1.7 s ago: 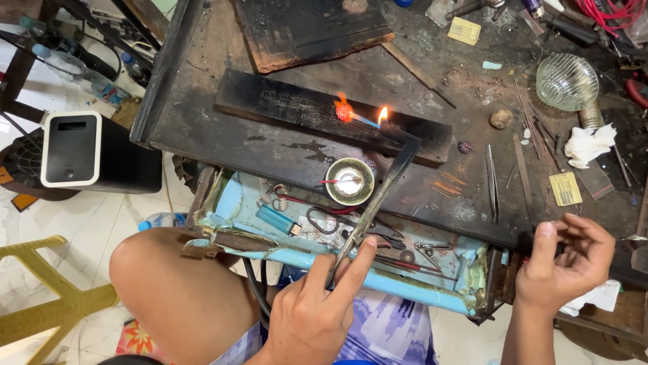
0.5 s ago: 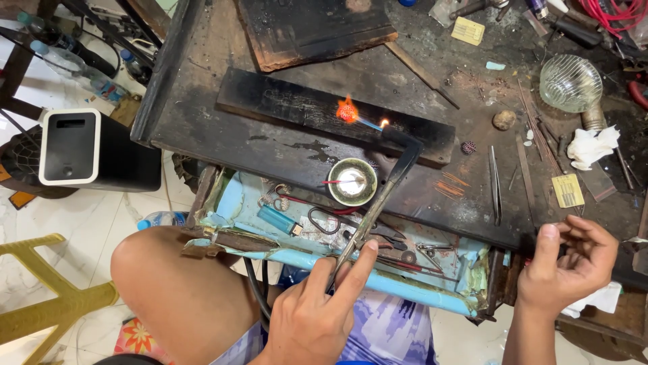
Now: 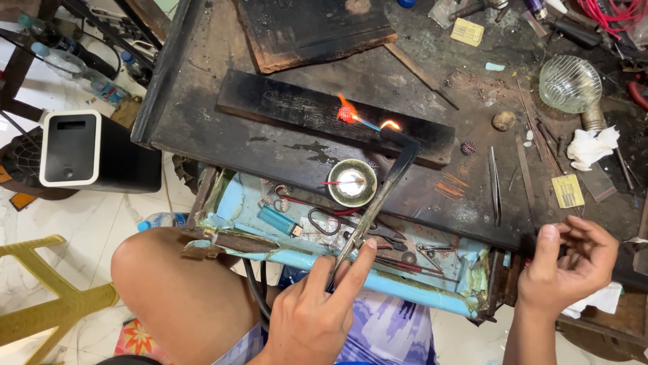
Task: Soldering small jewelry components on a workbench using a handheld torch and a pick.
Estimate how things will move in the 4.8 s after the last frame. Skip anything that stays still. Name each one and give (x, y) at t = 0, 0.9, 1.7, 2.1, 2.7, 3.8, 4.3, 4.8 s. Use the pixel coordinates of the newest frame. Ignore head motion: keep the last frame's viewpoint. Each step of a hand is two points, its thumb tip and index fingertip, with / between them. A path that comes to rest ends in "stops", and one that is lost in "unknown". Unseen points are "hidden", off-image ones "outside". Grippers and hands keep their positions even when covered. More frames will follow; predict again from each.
handheld gas torch: (377, 202) (380, 209) (378, 205) (376, 204) (381, 210) (388, 215) (384, 209) (378, 206)
left hand: (338, 265)/(369, 243) (346, 272)/(374, 251) (341, 269)/(372, 245) (339, 265)/(371, 243) (344, 273)/(373, 251) (349, 277)/(379, 255) (341, 273)/(375, 248) (341, 269)/(371, 245)

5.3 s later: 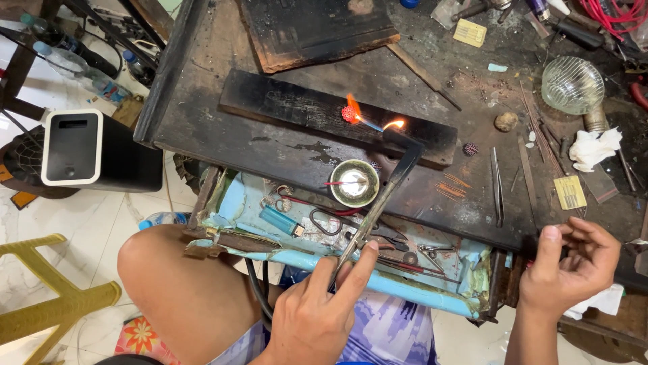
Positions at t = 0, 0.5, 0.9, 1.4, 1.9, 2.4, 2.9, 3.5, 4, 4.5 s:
handheld gas torch: (379, 205) (382, 208) (380, 206) (376, 203) (377, 205) (376, 206) (377, 205) (374, 202) (20, 139) hidden
left hand: (342, 267)/(370, 245) (344, 270)/(374, 247) (343, 269)/(374, 245) (342, 263)/(369, 243) (339, 265)/(368, 244) (339, 266)/(368, 243) (339, 264)/(368, 243) (340, 262)/(366, 241) (17, 147)/outside (141, 35)/(116, 26)

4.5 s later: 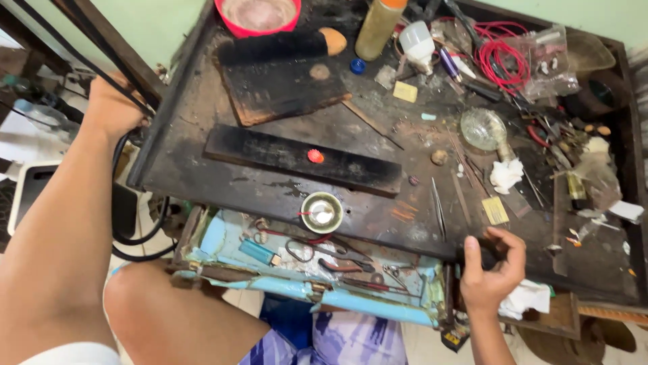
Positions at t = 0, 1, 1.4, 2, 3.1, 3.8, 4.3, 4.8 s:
metal tweezers: (438, 209) (438, 209) (433, 205) (333, 266) (277, 151) (319, 190) (320, 191) (317, 186)
round beaded metal jewelry piece: (315, 156) (315, 156) (315, 156) (315, 156) (310, 159) (359, 201) (359, 203) (354, 192)
left hand: (128, 97)/(107, 90) (157, 138)/(159, 131) (69, 183)/(73, 179) (326, 279)/(327, 264) (265, 145)/(275, 146) (306, 187)/(315, 197) (307, 188)/(316, 198) (306, 181)/(315, 194)
right hand: (476, 238)/(490, 231) (455, 237)/(464, 234) (433, 223)/(442, 222) (347, 275)/(347, 270) (364, 273)/(368, 266) (368, 272)/(370, 269) stops

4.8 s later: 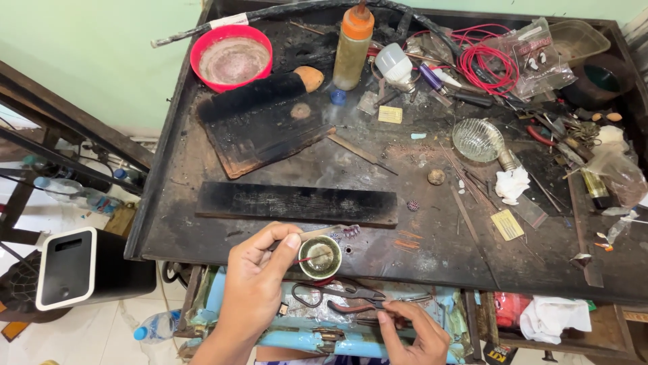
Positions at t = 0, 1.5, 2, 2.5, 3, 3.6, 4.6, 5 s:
metal tweezers: (310, 234) (307, 232) (290, 244) (279, 274) (277, 284) (274, 215) (273, 229) (298, 267)
round beaded metal jewelry piece: (351, 231) (357, 229) (340, 231) (318, 249) (322, 260) (300, 200) (296, 203) (327, 250)
left hand: (295, 234)/(307, 245) (290, 234)/(303, 239) (266, 247)/(275, 243) (256, 276)/(252, 281) (246, 284)/(249, 290) (254, 219)/(263, 220) (263, 239)/(258, 252) (281, 308)/(279, 281)

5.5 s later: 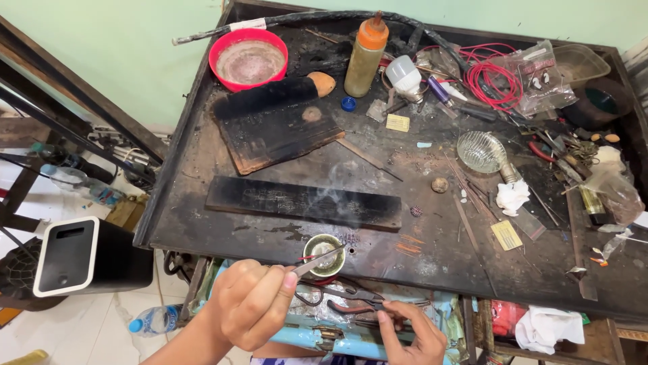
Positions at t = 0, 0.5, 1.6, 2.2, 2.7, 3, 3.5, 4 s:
metal tweezers: (308, 267) (307, 269) (363, 273) (372, 277) (367, 220) (348, 202) (340, 192) (342, 193)
round beaded metal jewelry piece: (348, 244) (349, 246) (389, 241) (396, 245) (351, 195) (320, 198) (314, 197) (314, 197)
left hand: (288, 275)/(288, 281) (284, 279)/(285, 280) (345, 315)/(348, 298) (350, 318)/(353, 299) (318, 324)/(313, 311) (317, 324)/(318, 316) stops
right hand: (382, 310)/(383, 305) (383, 311)/(384, 306) (361, 287)/(347, 281) (369, 294)/(355, 290) (374, 236)/(370, 243) (352, 210)/(352, 205) (335, 195)/(338, 191) (338, 197)/(339, 194)

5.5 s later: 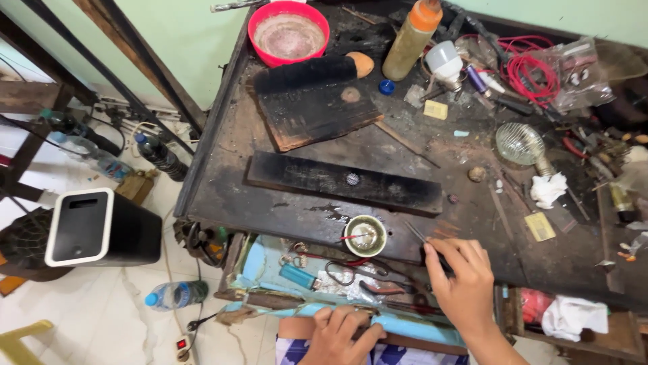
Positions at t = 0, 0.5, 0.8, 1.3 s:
handheld gas torch: hidden hidden (191, 130) (236, 324)
left hand: (383, 331)/(376, 335) (147, 123)/(150, 115) (186, 150)/(190, 151) (221, 324)/(240, 307)
right hand: (429, 249)/(428, 246) (415, 288)/(413, 284) (346, 325)/(348, 319) (250, 328)/(233, 281)

